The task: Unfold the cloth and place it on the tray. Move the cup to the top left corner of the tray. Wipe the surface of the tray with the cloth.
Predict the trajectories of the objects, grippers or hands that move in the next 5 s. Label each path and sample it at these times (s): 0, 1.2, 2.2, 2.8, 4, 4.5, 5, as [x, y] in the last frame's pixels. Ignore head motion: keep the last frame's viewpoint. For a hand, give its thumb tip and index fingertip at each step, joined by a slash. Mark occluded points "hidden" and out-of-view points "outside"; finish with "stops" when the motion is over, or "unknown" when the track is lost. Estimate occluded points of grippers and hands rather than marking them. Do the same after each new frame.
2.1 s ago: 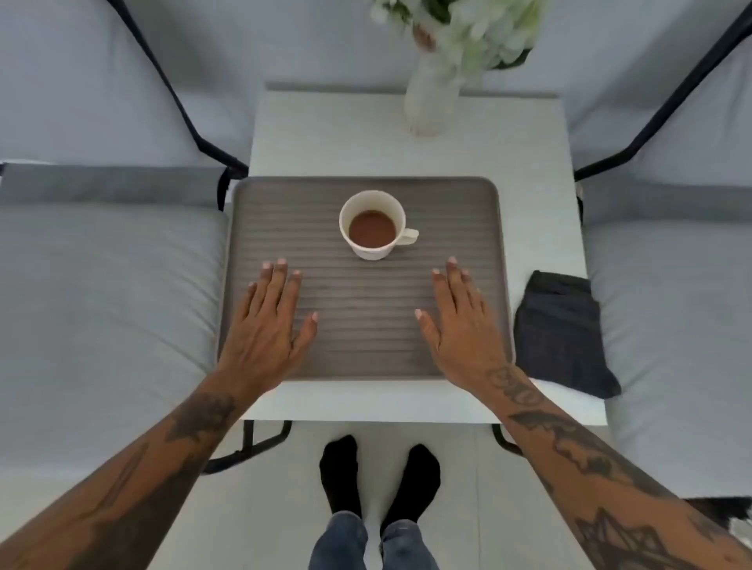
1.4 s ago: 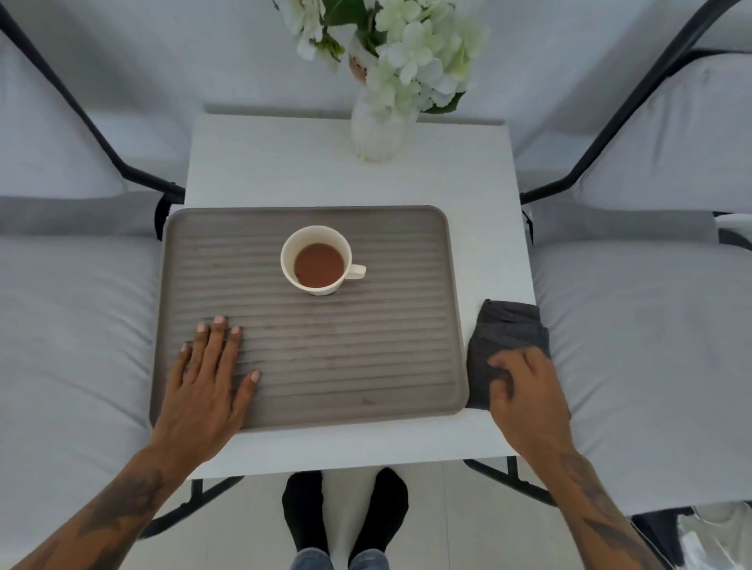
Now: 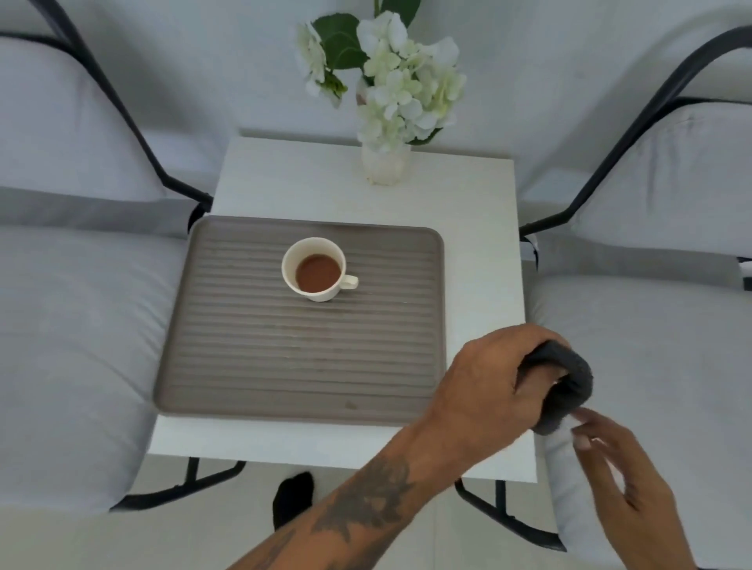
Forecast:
dark gray cloth: [564, 382] [314, 369] [314, 369] [314, 369] [396, 351] [253, 343] [340, 345]
white cup of tea: [315, 269] [315, 269] [235, 226] [224, 238] stops
left hand: [541, 360]/[551, 351] [289, 288]/[275, 242] [223, 252]/[218, 207] [184, 306]/[175, 278] [260, 396]/[202, 347] [261, 395]/[198, 352] [264, 395]/[201, 345]
right hand: [550, 449]/[573, 411] [324, 279]/[352, 248] [227, 236]/[238, 205] [248, 314]/[263, 286] [365, 357]/[365, 327] [232, 356]/[224, 330] [297, 353]/[300, 332]

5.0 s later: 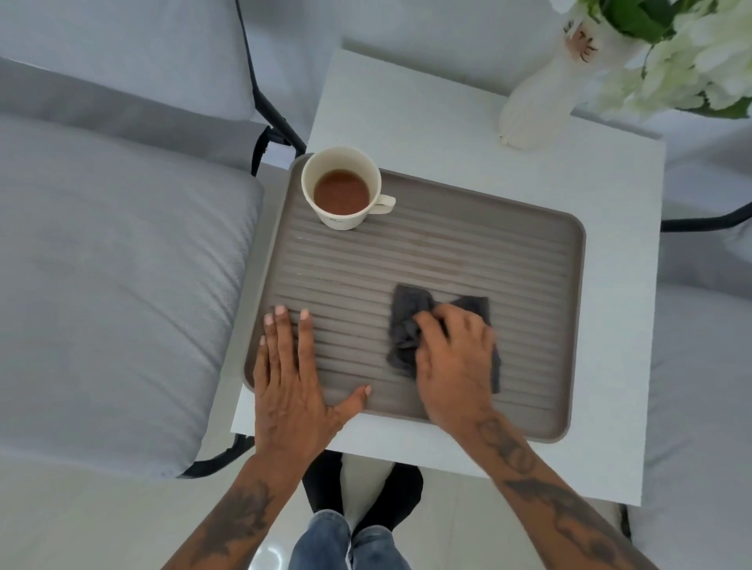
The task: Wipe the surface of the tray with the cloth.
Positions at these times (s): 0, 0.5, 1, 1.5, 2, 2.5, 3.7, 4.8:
dark gray cloth: [441, 333] [491, 354] [346, 332] [412, 341] [488, 368] [397, 351] [439, 293] [470, 275]
left hand: [369, 385]/[296, 316] [371, 384]/[292, 315] [324, 381]/[286, 312] [329, 363]/[285, 308] [346, 368]/[304, 312] [353, 371]/[307, 321] [357, 366]/[311, 306] [359, 366]/[314, 305]
right hand: [412, 342]/[411, 315] [492, 350]/[489, 331] [365, 344]/[355, 318] [396, 365]/[394, 328] [485, 394]/[471, 369] [397, 366]/[389, 340] [409, 306]/[419, 272] [468, 285]/[470, 261]

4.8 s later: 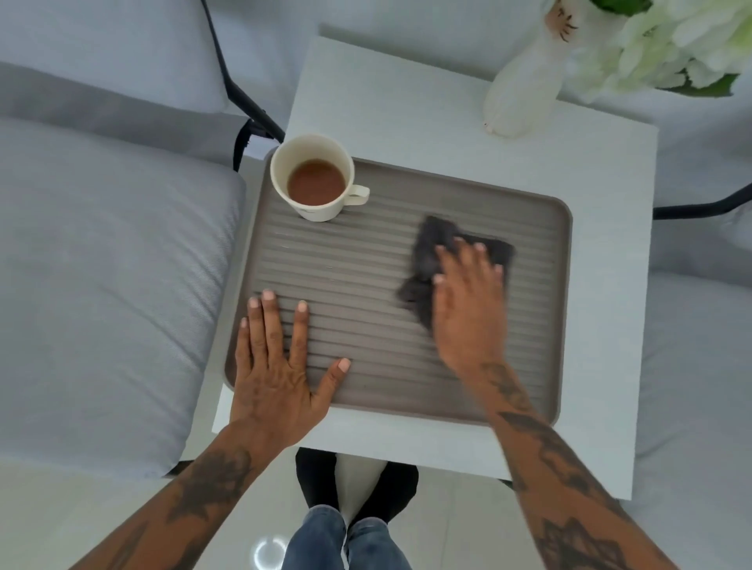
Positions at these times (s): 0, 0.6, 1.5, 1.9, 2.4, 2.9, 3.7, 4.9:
dark gray cloth: [456, 268] [445, 247] [401, 243] [521, 241] [500, 256] [327, 279] [412, 301] [381, 361]
left hand: [340, 363]/[294, 302] [339, 362]/[293, 302] [338, 363]/[293, 304] [338, 363]/[293, 303] [341, 362]/[296, 301] [334, 363]/[293, 305] [339, 363]/[296, 303] [334, 344]/[330, 305]
right hand: [451, 278]/[454, 253] [428, 256]/[431, 230] [365, 252]/[366, 217] [501, 249]/[516, 225] [487, 282]/[494, 249] [294, 296]/[290, 265] [382, 326]/[383, 280] [427, 346]/[392, 320]

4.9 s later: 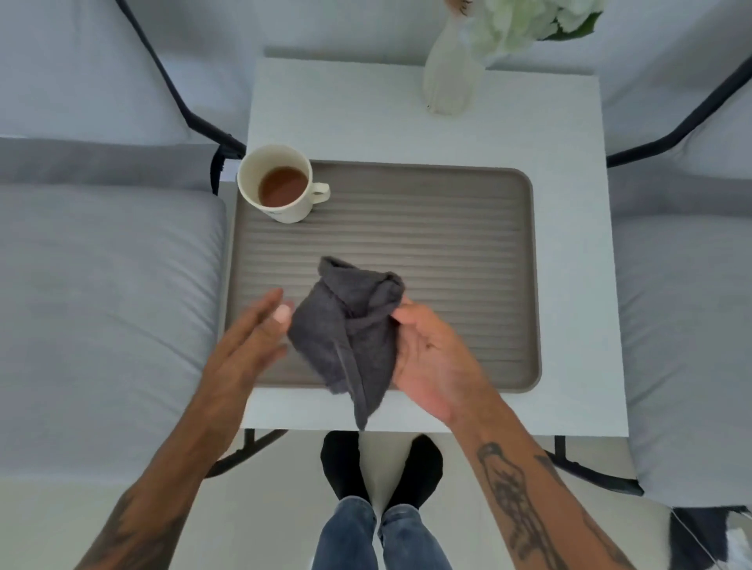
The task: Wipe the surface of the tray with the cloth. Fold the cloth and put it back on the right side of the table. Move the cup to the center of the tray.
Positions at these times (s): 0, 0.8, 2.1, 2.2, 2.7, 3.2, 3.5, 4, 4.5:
dark gray cloth: [349, 331] [586, 427] [594, 299] [583, 298] [590, 299] stops
white cup of tea: [277, 183] [277, 183] [277, 183] [277, 183] [277, 183] [280, 182] [279, 183] [376, 249] [392, 275]
left hand: [295, 318]/[296, 290] [554, 427]/[567, 412] [557, 265]/[550, 235] [511, 281]/[507, 255] [257, 199]/[220, 159] [270, 198]/[247, 149] [275, 213]/[253, 153] [368, 295]/[350, 218] [395, 321]/[377, 245]
right hand: [382, 308]/[351, 292] [666, 416]/[647, 408] [617, 306]/[609, 285] [596, 317]/[586, 302] [342, 201]/[337, 180] [290, 178]/[296, 149] [286, 186]/[287, 157] [390, 261]/[389, 224] [409, 293]/[408, 255]

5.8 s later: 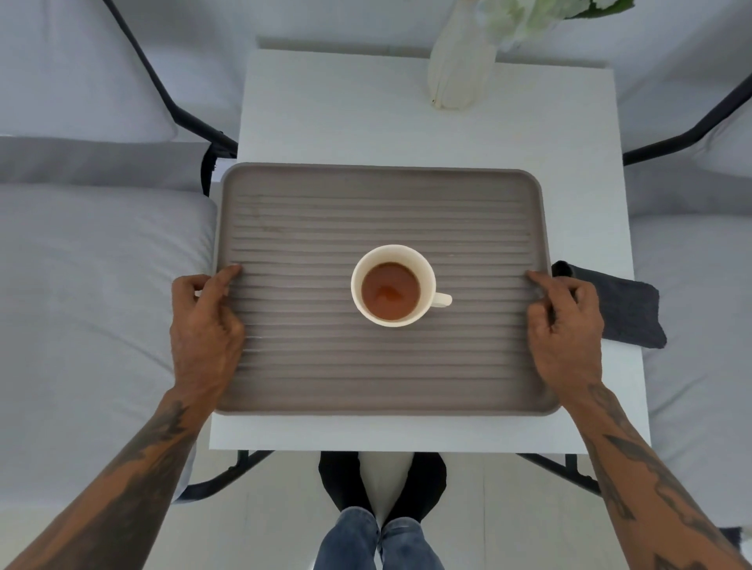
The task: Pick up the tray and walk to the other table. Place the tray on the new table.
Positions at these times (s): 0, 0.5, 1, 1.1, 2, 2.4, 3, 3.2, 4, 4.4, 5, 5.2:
white cup of tea: [394, 286] [346, 276] hidden hidden hidden hidden hidden hidden hidden hidden hidden hidden
gray ribbed tray: [383, 288] [333, 300] hidden hidden hidden hidden hidden hidden hidden hidden hidden hidden
left hand: [214, 307]/[232, 267] outside/[1, 276] unknown
right hand: [548, 303]/[538, 272] [666, 254]/[635, 202] unknown

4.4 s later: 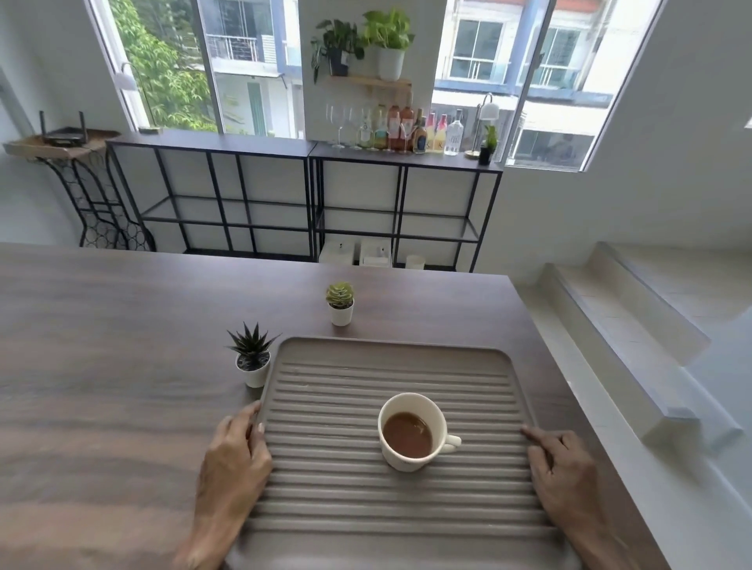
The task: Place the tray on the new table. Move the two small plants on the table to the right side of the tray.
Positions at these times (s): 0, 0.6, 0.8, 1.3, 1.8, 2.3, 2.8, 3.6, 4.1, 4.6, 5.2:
white cup of tea: [411, 431] [421, 410] [420, 408] [419, 407] [414, 404] stops
gray ribbed tray: [397, 447] [410, 427] [411, 425] [407, 423] [402, 422] [402, 422] [400, 416] [400, 418] [394, 422] stops
spiky dark succulent in white pot: [253, 358] [253, 358] [253, 358] [253, 358] [253, 358] [253, 358] [253, 358] [253, 358] [253, 356] [258, 355] [261, 332]
round green succulent in white pot: [341, 303] [341, 303] [341, 303] [341, 303] [341, 303] [341, 303] [341, 303] [341, 303] [341, 303] [338, 298] [365, 274]
left hand: [260, 434]/[262, 405] [280, 413]/[280, 389] [282, 410]/[281, 386] [284, 409]/[283, 385] [277, 409]/[276, 385] [278, 409]/[277, 386] [277, 405]/[275, 385] [277, 407]/[274, 388] [267, 378]/[230, 358] [277, 373]/[248, 356] [278, 350]/[257, 333]
right hand: [542, 453]/[529, 433] [539, 428]/[529, 414] [538, 434]/[528, 416] [532, 429]/[524, 411] [522, 425]/[517, 407] [519, 424]/[514, 406] [521, 422]/[516, 404] [520, 424]/[515, 408] [440, 319]/[443, 305] [329, 317]/[354, 299] [354, 287]/[376, 267]

